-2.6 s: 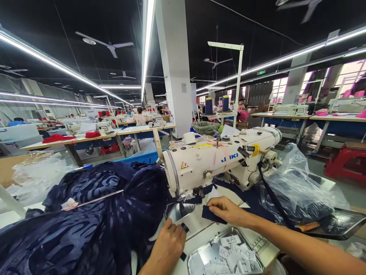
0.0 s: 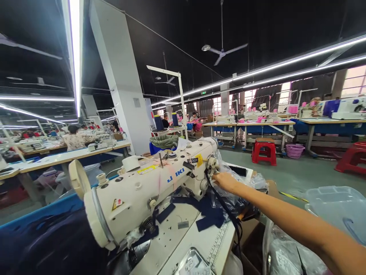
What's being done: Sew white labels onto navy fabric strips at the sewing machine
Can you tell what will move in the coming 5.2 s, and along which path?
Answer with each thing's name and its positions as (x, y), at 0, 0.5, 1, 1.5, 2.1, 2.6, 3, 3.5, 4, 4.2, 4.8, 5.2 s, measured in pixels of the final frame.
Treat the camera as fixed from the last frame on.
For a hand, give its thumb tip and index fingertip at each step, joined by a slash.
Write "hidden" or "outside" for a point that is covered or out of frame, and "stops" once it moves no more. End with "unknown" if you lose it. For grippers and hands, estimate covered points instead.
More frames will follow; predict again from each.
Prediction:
navy garment strap: hidden hidden outside outside outside outside outside outside outside outside (137, 268) (137, 267)
small navy fabric piece: (166, 213) (166, 213) (161, 226) (165, 221) (155, 262) outside outside outside (147, 268) (142, 261) (139, 261) (138, 261)
right hand: (217, 179)/(216, 181) (218, 181)/(216, 182) (162, 225)/(162, 225) (166, 217)/(168, 224) (159, 259)/(158, 274) (144, 273)/outside outside outside outside outside (156, 260)/(139, 267) (158, 256)/(140, 263)

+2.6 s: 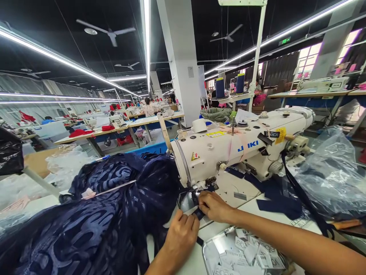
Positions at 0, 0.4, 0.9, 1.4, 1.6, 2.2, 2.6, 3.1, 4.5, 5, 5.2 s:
navy garment strap: (197, 215) (199, 215) (200, 216) (197, 220) (198, 207) (197, 201) (196, 200) (196, 198) (193, 198) (192, 199) (190, 203)
small navy fabric piece: (200, 211) (201, 210) (203, 212) (204, 204) (201, 199) (198, 197) (197, 197) (197, 195) (197, 199) stops
left hand: (193, 220)/(196, 221) (195, 221)/(199, 216) (196, 220)/(198, 222) (196, 225)/(193, 235) (198, 221)/(200, 228) (197, 215)/(205, 215) (197, 214)/(204, 212) (196, 206)/(202, 207) (190, 221)/(196, 206) (186, 208)/(194, 204) (187, 212)/(189, 216)
right hand: (202, 206)/(202, 211) (203, 208)/(204, 214) (201, 210)/(202, 217) (209, 222)/(204, 223) (210, 212)/(200, 210) (211, 203)/(198, 201) (212, 201)/(198, 199) (209, 197)/(197, 197) (207, 205)/(198, 207) stops

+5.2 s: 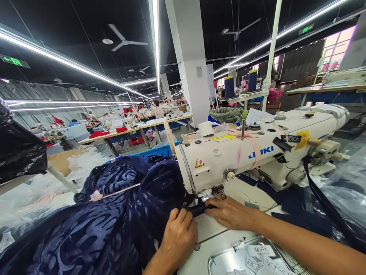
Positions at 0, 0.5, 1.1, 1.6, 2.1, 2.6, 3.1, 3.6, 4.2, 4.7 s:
navy garment strap: (196, 210) (195, 210) (198, 204) (198, 205) (194, 205) (195, 205) (195, 206) (194, 207) (180, 261) (185, 247)
small navy fabric piece: (201, 208) (201, 207) (203, 203) (204, 205) (206, 205) (206, 204) (204, 206) (203, 207) (206, 208) (215, 211)
left hand: (192, 220)/(194, 224) (189, 220)/(191, 222) (194, 224)/(204, 213) (189, 216)/(201, 206) (191, 210)/(192, 202) (193, 206)/(197, 200) (193, 204)/(197, 201) (192, 203)/(195, 202) (174, 258)/(170, 270) (176, 252)/(181, 258)
right hand: (215, 214)/(206, 214) (215, 214)/(206, 214) (214, 214)/(205, 212) (212, 215)/(203, 206) (214, 217)/(212, 207) (224, 214)/(219, 220) (222, 216)/(214, 220) (221, 209)/(214, 215) (220, 210)/(217, 210) (240, 219)/(242, 225)

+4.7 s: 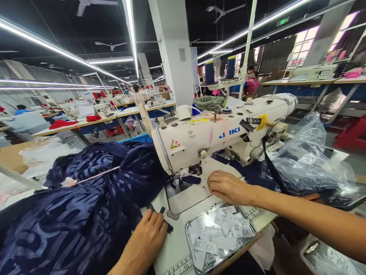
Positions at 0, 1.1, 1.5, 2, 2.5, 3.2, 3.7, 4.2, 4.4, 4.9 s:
navy garment strap: (164, 222) (179, 200) (177, 201) (171, 199) (171, 196) (167, 201) (169, 200) (174, 189) (180, 184) (180, 199)
white printed label: hidden (215, 210) (205, 182) (206, 185) (215, 181) (173, 204) (175, 198) hidden hidden hidden
small navy fabric piece: hidden hidden hidden hidden hidden hidden hidden (220, 178) (213, 155) (190, 193)
left hand: (155, 226)/(161, 231) (183, 199)/(183, 205) (181, 199)/(180, 206) (177, 196)/(179, 199) (179, 195)/(178, 199) (178, 198)/(177, 202) (178, 198)/(176, 201) (172, 193)/(175, 198) (174, 190)/(182, 192) (179, 202)/(178, 208)
right hand: (211, 191)/(213, 196) (215, 205)/(216, 207) (210, 181)/(202, 177) (212, 187)/(208, 189) (221, 187)/(217, 188) (177, 195)/(181, 194) (177, 193)/(181, 193) (210, 168)/(208, 167) (216, 159)/(215, 161) (197, 192)/(200, 194)

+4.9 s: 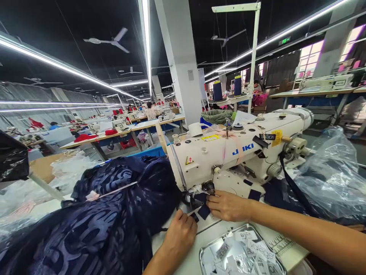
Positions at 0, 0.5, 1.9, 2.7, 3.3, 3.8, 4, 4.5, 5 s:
navy garment strap: (193, 217) (192, 217) (196, 214) (192, 214) (192, 207) (193, 205) (193, 203) (193, 202) (190, 204)
white printed label: hidden (187, 211) (191, 213) (187, 203) (187, 204) (186, 202) stops
small navy fabric piece: (204, 211) (194, 203) (198, 205) (202, 203) (196, 203) stops
left hand: (192, 220)/(191, 228) (189, 221)/(189, 232) (193, 218)/(196, 223) (184, 227)/(195, 215) (189, 216)/(195, 212) (191, 217)/(195, 213) (191, 216)/(194, 211) (192, 211)/(195, 208) (180, 211)/(186, 211)
right hand: (212, 211)/(215, 214) (199, 214)/(196, 210) (201, 213)/(198, 219) (210, 217)/(199, 215) (209, 207)/(198, 207) (208, 203)/(197, 204) (208, 202)/(197, 204) (206, 200)/(195, 202) (204, 208)/(198, 206)

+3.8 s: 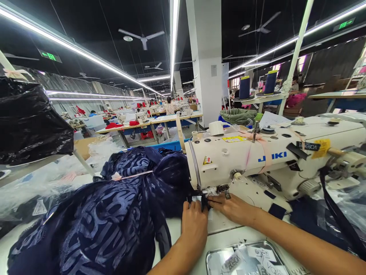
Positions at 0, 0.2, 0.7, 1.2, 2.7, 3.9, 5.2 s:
left hand: (201, 215)/(205, 212) (201, 215)/(204, 210) (202, 210)/(206, 207) (190, 207)/(196, 208) (197, 219)/(208, 213) (192, 220)/(205, 210) (188, 215)/(205, 206)
right hand: (220, 205)/(208, 204) (220, 204)/(208, 203) (218, 202)/(206, 201) (215, 210)/(209, 206) (216, 212)/(209, 212) (215, 209)/(207, 209) (212, 212)/(206, 207)

